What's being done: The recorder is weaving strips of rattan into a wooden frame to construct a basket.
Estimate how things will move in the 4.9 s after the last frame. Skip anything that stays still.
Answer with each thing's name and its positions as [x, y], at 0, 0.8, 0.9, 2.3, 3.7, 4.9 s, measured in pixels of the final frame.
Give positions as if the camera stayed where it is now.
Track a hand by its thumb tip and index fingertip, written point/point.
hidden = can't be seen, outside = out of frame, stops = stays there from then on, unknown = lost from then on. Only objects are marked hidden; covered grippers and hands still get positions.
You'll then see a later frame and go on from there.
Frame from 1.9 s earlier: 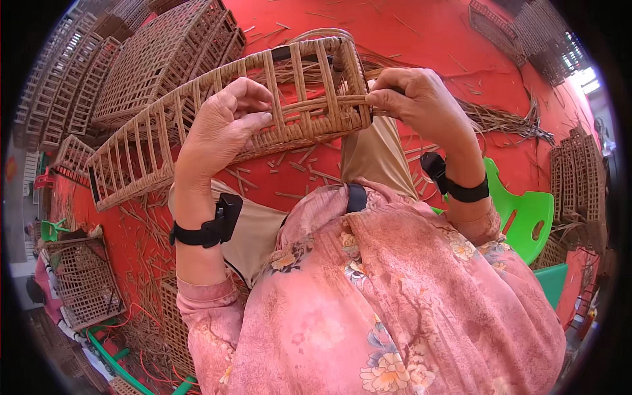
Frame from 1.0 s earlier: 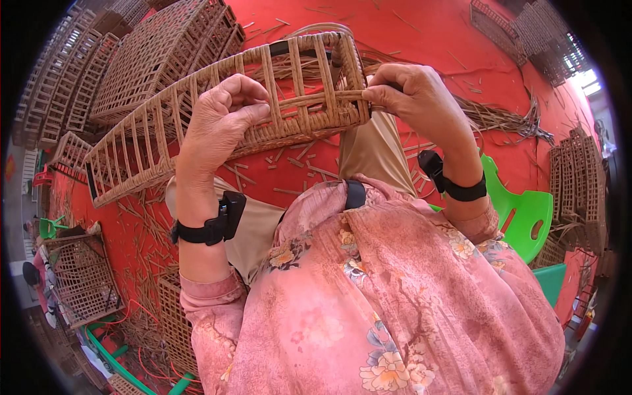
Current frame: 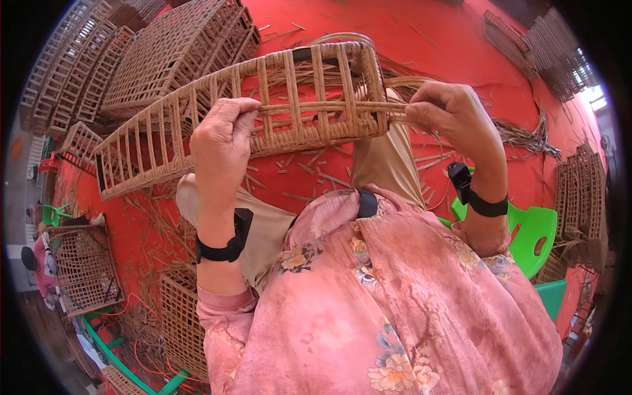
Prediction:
woven rattan basket frame: [255, 107] [242, 108] [239, 109] [230, 118] [221, 123] [210, 127]
long rattan weaving strips: [336, 107] [337, 106] [337, 108] [296, 112] [271, 114] [239, 117]
left hand: [254, 112]/[255, 106] [259, 123]/[264, 109] [260, 124]/[267, 109] [210, 132]/[214, 117] [167, 144]/[160, 127] [139, 159]/[133, 141]
right hand: [412, 109]/[416, 109] [416, 105]/[421, 106] [417, 106]/[423, 106] [401, 106]/[404, 108] [375, 105]/[381, 104] [366, 101]/[364, 82]

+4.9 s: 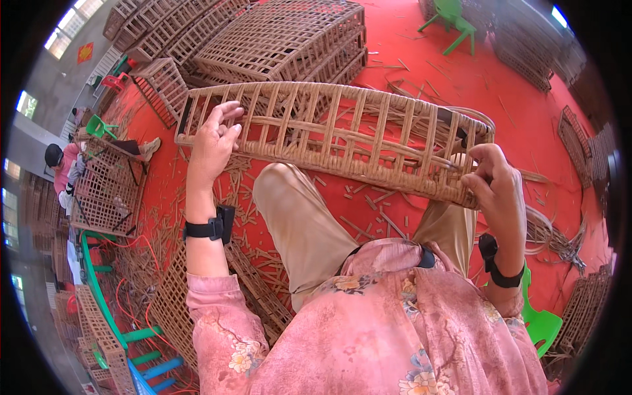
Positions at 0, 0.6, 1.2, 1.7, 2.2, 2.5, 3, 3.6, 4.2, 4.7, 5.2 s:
woven rattan basket frame: [334, 133] [327, 132] [392, 119] [397, 132] [401, 139] [397, 135] [393, 139] [391, 137] [390, 136] [430, 143] [419, 136]
long rattan weaving strips: [365, 138] [360, 132] [446, 103] [416, 119] [451, 144] [455, 146] [442, 146] [431, 144] [409, 142] [428, 145] [418, 141]
left hand: [237, 125]/[236, 104] [245, 115]/[248, 105] [363, 93]/[366, 82] [266, 122]/[261, 105] [327, 124]/[329, 117] [343, 140]/[346, 135] [313, 144]/[317, 125] [281, 148]/[282, 141] [266, 143]/[259, 112] [261, 155]/[264, 121] [259, 145]/[255, 124]
right hand: [471, 175]/[475, 158] [424, 187]/[418, 166] [505, 142]/[500, 128] [487, 121]/[486, 99] [351, 164]/[368, 153] [362, 161]/[379, 162] [351, 153]/[367, 154] [337, 152]/[348, 144] [332, 139]/[328, 135] [316, 141]/[313, 143] [315, 148]/[314, 146]

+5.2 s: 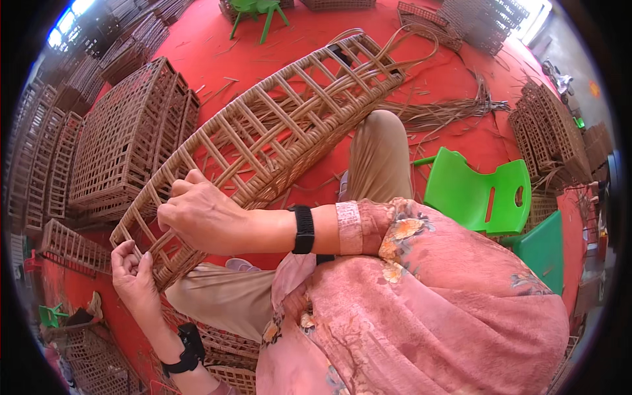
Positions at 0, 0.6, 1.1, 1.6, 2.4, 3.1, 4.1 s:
woven rattan basket frame: [255, 143] [229, 173] [218, 179] [212, 183] [212, 183] [220, 179] [264, 139]
long rattan weaving strips: [257, 148] [240, 163] [179, 218] [177, 220] [181, 217] [174, 209] [255, 146]
left hand: [146, 254]/[132, 240] [139, 253]/[130, 247] [120, 281]/[112, 271] [122, 279]/[114, 270] [138, 283]/[136, 274] [100, 248]/[108, 253] [107, 283]/[109, 277]
right hand: [177, 228]/[176, 228] [189, 223]/[176, 214] [195, 221]/[183, 214] [195, 218]/[181, 209] [198, 219]/[180, 211] [195, 224]/[178, 213] [184, 256]/[171, 225]

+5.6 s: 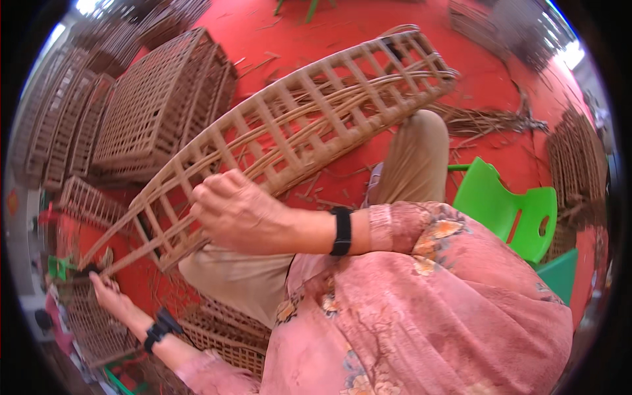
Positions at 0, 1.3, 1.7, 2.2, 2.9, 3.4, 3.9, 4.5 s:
woven rattan basket frame: [291, 133] [283, 133] [288, 132] [285, 132] [293, 124] [292, 124] [277, 135] [251, 150]
long rattan weaving strips: [276, 143] [273, 133] [280, 130] [285, 127] [283, 129] [288, 129] [276, 139] [211, 172]
left hand: [89, 272]/[101, 279] [253, 150]/[245, 124] [264, 148]/[251, 134] [267, 146]/[268, 140] [263, 147]/[259, 138] [259, 150]/[255, 136] [274, 166]/[261, 160] [118, 199]/[116, 196]
right hand: [216, 229]/[204, 209] [315, 114]/[308, 104] [313, 115]/[307, 102] [307, 113]/[293, 107] [313, 137]/[301, 130] [320, 146]/[316, 127] [301, 150]/[298, 139] [235, 182]/[224, 165]

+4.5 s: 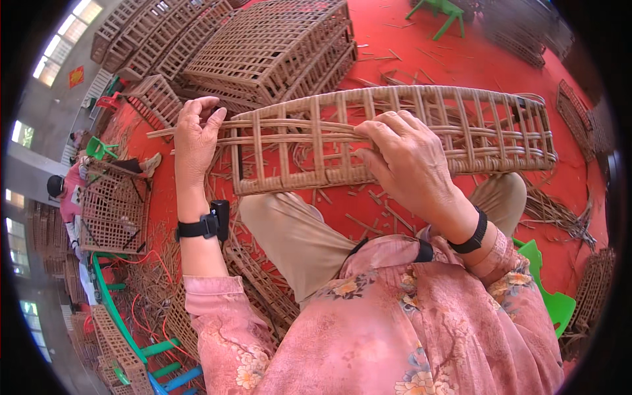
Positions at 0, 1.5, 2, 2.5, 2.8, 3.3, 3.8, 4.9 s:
woven rattan basket frame: [395, 133] [380, 139] [380, 138] [380, 137] [395, 137] [388, 146] [385, 141] [446, 131]
long rattan weaving strips: [341, 131] [285, 138] [282, 137] [294, 144] [303, 150] [347, 145] [347, 131] [421, 116]
left hand: [222, 108]/[220, 104] [211, 104]/[205, 100] [212, 108]/[206, 105] [210, 148]/[207, 146] [214, 152]/[210, 148] [214, 142]/[211, 145] [213, 134]/[214, 137] [221, 119]/[212, 111]
right hand: [365, 153]/[365, 132] [301, 127]/[309, 125] [297, 134]/[304, 126] [298, 147]/[302, 142] [308, 172]/[304, 160] [366, 150]/[362, 133] [363, 138]/[363, 129] [382, 161]/[381, 146]

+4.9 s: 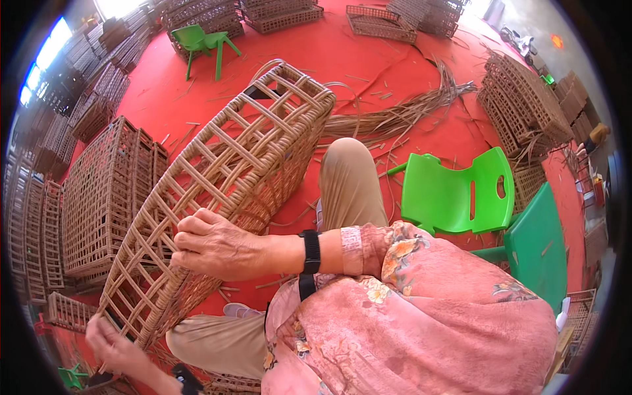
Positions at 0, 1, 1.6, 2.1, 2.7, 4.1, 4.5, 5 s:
woven rattan basket frame: [219, 193] [210, 195] [211, 190] [204, 197] [196, 202] [175, 225] [178, 234] [181, 237]
long rattan weaving strips: [202, 193] [191, 196] [185, 203] [187, 203] [210, 182] [143, 237] [147, 249] [159, 233]
left hand: [100, 319]/[94, 316] [86, 275]/[83, 277] [267, 183]/[246, 157] [257, 177]/[250, 156] [222, 204]/[206, 182] [195, 215]/[181, 200] [187, 215]/[172, 203] [143, 234]/[137, 222]
right hand: [195, 268]/[182, 260] [299, 156]/[295, 134] [283, 165]/[270, 142] [277, 163]/[274, 147] [242, 190]/[227, 174] [211, 202]/[197, 192] [218, 193]/[191, 190] [189, 236]/[163, 219]

